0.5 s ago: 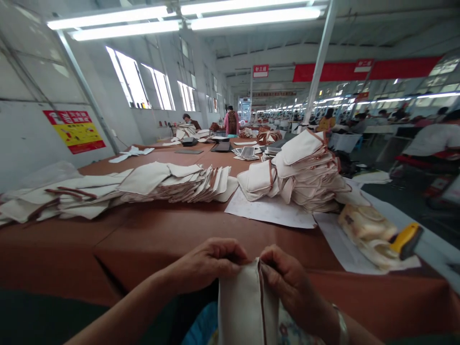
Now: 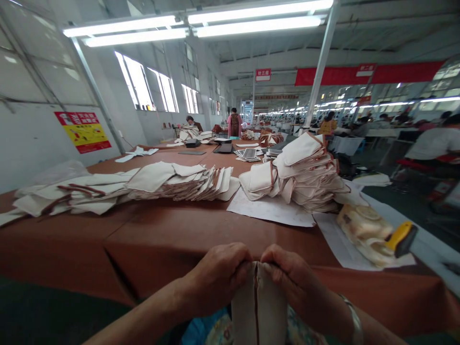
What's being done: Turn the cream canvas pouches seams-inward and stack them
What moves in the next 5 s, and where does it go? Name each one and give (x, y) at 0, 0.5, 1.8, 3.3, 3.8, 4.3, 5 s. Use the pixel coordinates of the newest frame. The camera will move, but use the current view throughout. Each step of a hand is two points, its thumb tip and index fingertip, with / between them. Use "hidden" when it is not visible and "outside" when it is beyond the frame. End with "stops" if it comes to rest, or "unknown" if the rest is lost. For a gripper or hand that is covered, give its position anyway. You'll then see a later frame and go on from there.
cream canvas pouch with brown trim: (259, 307) (264, 304) (271, 323) (278, 322) (278, 328) stops
left hand: (249, 266)/(246, 274) (265, 273)/(257, 278) (277, 283)/(265, 295) (281, 288)/(269, 294) (285, 296)/(268, 299) (277, 292)/(258, 291) (272, 290)/(249, 295)
right hand: (265, 266)/(265, 278) (271, 263)/(271, 279) (285, 285)/(277, 276) (283, 268)/(291, 296) (288, 291)/(294, 310) (294, 264)/(283, 290) (284, 288)/(299, 299)

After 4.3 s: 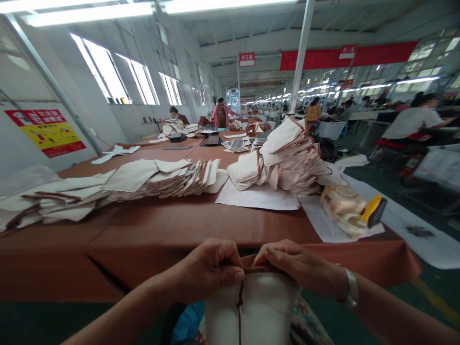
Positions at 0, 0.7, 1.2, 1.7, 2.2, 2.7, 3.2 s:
cream canvas pouch with brown trim: (249, 309) (249, 311) (249, 303) (220, 320) (247, 302) (254, 301) (256, 327)
left hand: (248, 277)/(233, 278) (242, 277)/(224, 284) (221, 264)/(214, 279) (258, 260)/(239, 267) (216, 246)/(225, 271) (222, 268)/(231, 278) (243, 289)/(250, 299)
right hand: (265, 249)/(258, 274) (257, 272)/(274, 280) (264, 242)/(283, 253) (237, 287)/(222, 252) (258, 260)/(262, 262) (277, 256)/(274, 257) (258, 294)/(256, 299)

